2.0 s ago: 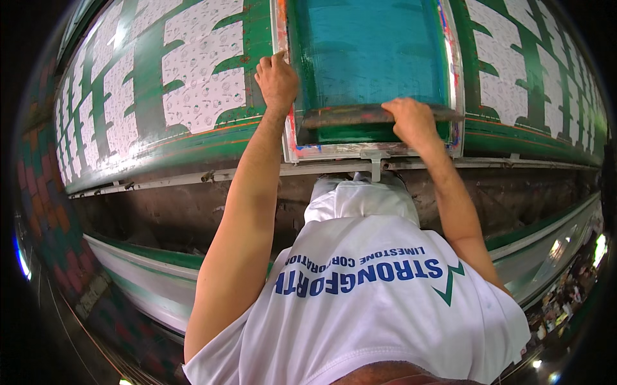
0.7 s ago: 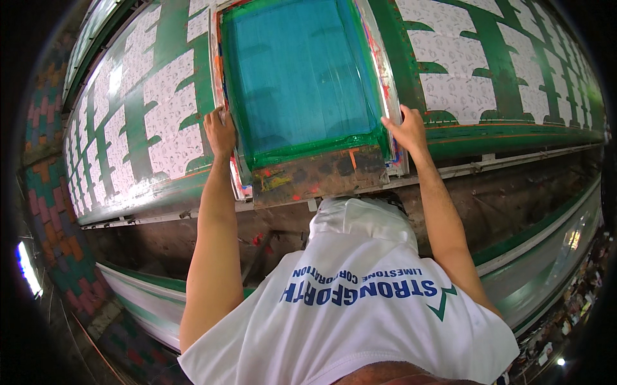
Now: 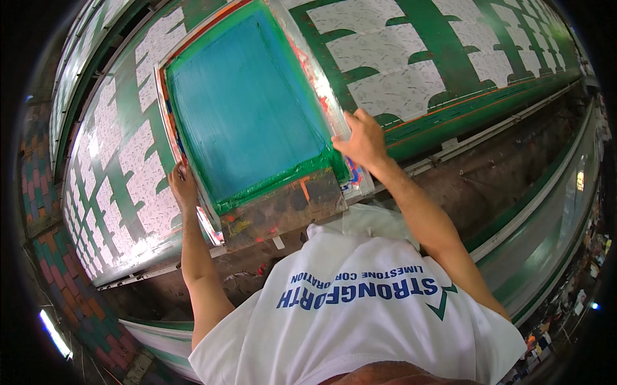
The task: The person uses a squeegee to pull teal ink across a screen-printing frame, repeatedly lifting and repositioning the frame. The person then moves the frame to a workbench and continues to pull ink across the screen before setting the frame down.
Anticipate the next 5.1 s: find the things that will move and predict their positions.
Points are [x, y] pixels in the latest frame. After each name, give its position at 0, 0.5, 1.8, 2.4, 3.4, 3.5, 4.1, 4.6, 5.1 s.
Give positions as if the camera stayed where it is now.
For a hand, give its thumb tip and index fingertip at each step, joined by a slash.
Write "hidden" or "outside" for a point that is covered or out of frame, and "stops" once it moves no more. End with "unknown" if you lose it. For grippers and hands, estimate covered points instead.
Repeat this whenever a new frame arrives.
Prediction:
screen-printing frame with teal mesh: [253, 108] [351, 66] [377, 70] [383, 65] [379, 72] [379, 73] [374, 71] stops
paint-stained wooden squeegee: [283, 209] [283, 209] [401, 147] [412, 136] [342, 24] [344, 27] outside [363, 41] [396, 86]
left hand: [188, 165]/[180, 160] [276, 102]/[257, 95] [316, 97]/[299, 90] [312, 96]/[305, 88] [315, 114]/[311, 95] [315, 115]/[311, 95] [312, 114]/[307, 96] [310, 109]/[307, 92] [311, 100]/[307, 87]
right hand: [335, 137]/[344, 115] [435, 91]/[439, 76] [437, 159]/[423, 147] [430, 140]/[417, 124] [350, 13]/[341, 11] [353, 16]/[344, 15] outside [378, 34]/[378, 36] [412, 87]/[412, 84]

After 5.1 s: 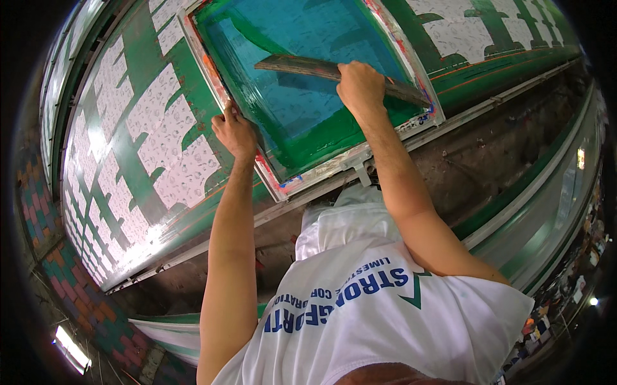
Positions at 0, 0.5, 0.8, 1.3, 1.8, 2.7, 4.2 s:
screen-printing frame with teal mesh: [304, 69] [305, 65] [304, 64] [314, 65] [309, 61] [331, 34] [437, 16]
paint-stained wooden squeegee: [344, 75] [358, 134] [360, 134] [363, 151] [355, 155] stops
left hand: [236, 114]/[230, 101] [239, 112]/[231, 98] [238, 111]/[231, 97] [236, 109]/[227, 101] [236, 111]/[226, 103] [236, 94]/[226, 83] [390, 34]/[382, 25]
right hand: [344, 79]/[344, 75] [364, 138]/[350, 126] [368, 141]/[352, 131] [375, 158]/[356, 142] [398, 58]/[406, 46] [421, 44]/[426, 27] [501, 79]/[495, 61]

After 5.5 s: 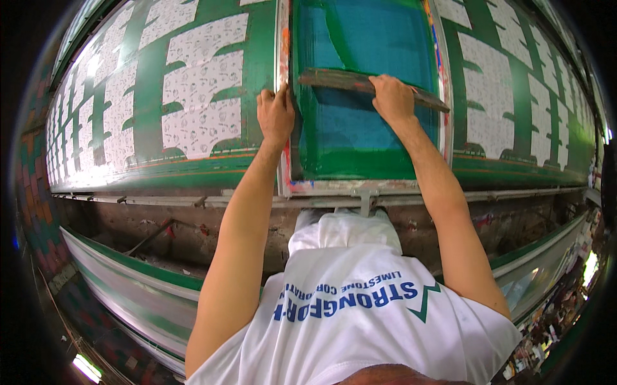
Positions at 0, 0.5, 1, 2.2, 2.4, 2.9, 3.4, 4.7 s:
screen-printing frame with teal mesh: [368, 82] [364, 84] [363, 84] [364, 94] [365, 90] [365, 80] [363, 86] [357, 93]
paint-stained wooden squeegee: [374, 87] [364, 16] [362, 3] [368, 161] [366, 164] [368, 114] [365, 6] [376, 130]
left hand: [287, 94]/[285, 83] [284, 101]/[283, 88] [284, 100]/[282, 87] [279, 94]/[282, 82] [279, 94]/[283, 81] [277, 100]/[281, 86] [273, 109]/[278, 92] [274, 95]/[276, 79]
right hand: [378, 91]/[373, 80] [371, 14]/[368, 12] [369, 0]/outside [372, 165]/[365, 154] [375, 174]/[366, 159] [379, 112]/[376, 109] [369, 2]/outside [388, 139]/[388, 130]

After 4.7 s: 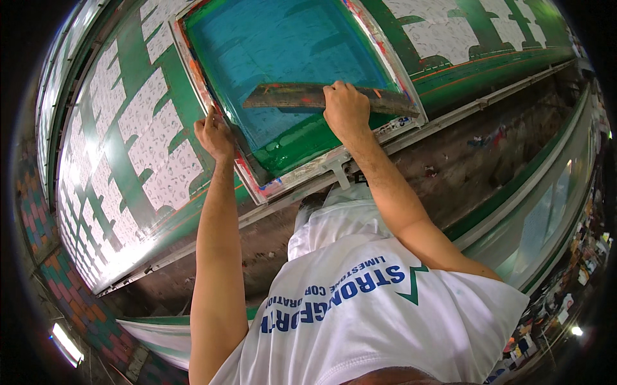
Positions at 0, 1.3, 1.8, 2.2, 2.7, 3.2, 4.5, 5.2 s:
screen-printing frame with teal mesh: [289, 75] [297, 73] [296, 69] [294, 65] [313, 43] [415, 12] [426, 24] [420, 17]
paint-stained wooden squeegee: [333, 98] [342, 142] [336, 161] [336, 161] [336, 161] [336, 161] [448, 95] outside
left hand: [217, 120]/[212, 106] [221, 110]/[213, 105] [216, 114]/[208, 110] [220, 116]/[208, 111] [219, 102]/[208, 95] [350, 38]/[338, 28] [370, 34]/[363, 28] [368, 41]/[362, 32]
right hand: [333, 100]/[329, 92] [343, 146]/[330, 136] [382, 80]/[388, 63] [383, 73]/[393, 57] [402, 54]/[410, 38] [475, 44]/[477, 35] [481, 93]/[470, 79] outside

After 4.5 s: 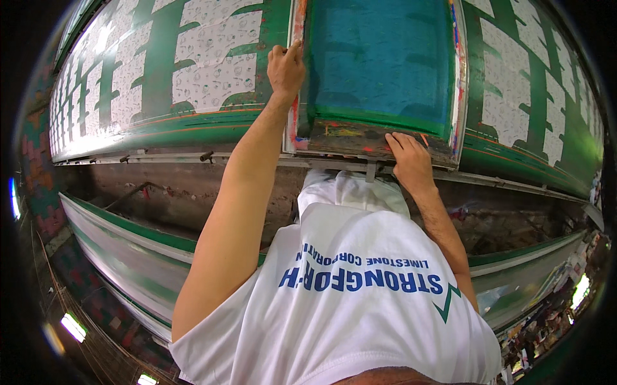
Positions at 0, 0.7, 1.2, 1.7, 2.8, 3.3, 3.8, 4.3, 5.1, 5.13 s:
screen-printing frame with teal mesh: [379, 60] [380, 50] [377, 53] [377, 62] [379, 51] [385, 54] [392, 44] [478, 72] [502, 95] [502, 98]
paint-stained wooden squeegee: [380, 143] [379, 12] outside [383, 33] [375, 149] stops
left hand: [300, 50]/[299, 42] [295, 56]/[296, 46] [288, 66]/[293, 49] [288, 63]/[295, 46] [296, 51]/[291, 42] [292, 52]/[287, 43] [284, 50]/[280, 41] [399, 47]/[399, 37] [446, 79]/[446, 68] [446, 79]/[445, 68]
right hand: [401, 158]/[390, 136] [389, 12]/[380, 6] outside [398, 31]/[390, 28] [398, 159]/[395, 136] [444, 111]/[460, 105] [451, 113]/[464, 103] [512, 127]/[520, 120] [524, 147]/[532, 138] [525, 148]/[533, 139]

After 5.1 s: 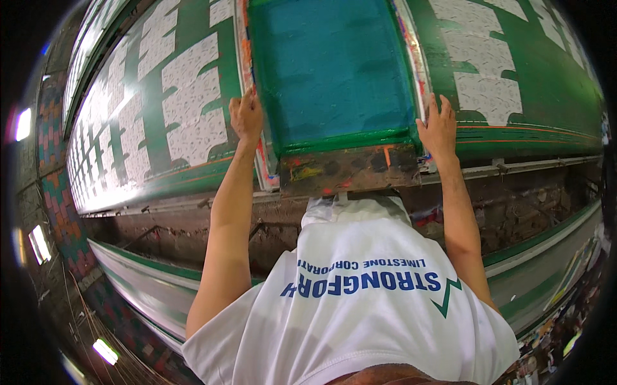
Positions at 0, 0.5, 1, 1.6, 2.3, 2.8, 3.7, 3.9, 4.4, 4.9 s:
screen-printing frame with teal mesh: [333, 72] [335, 76] [327, 67] [333, 73] [334, 78] [330, 74] [336, 68] [334, 74] [337, 67] [402, 49]
paint-stained wooden squeegee: [350, 170] [351, 162] [348, 126] outside [324, 8] [350, 145] [348, 169] stops
left hand: [253, 98]/[249, 88] [262, 91]/[256, 82] [258, 94]/[258, 83] [255, 101]/[254, 89] [253, 101]/[253, 88] [258, 92]/[257, 82] [255, 93]/[250, 83] [253, 94]/[248, 85] [250, 97]/[245, 86] [297, 64]/[290, 52]
right hand: [419, 116]/[431, 97] [371, 178]/[348, 165] [356, 134]/[344, 117] outside [326, 5]/[323, 5] [357, 145]/[347, 135] [377, 159]/[373, 142] [425, 104]/[433, 93] [418, 107]/[431, 91] [479, 94]/[488, 80]

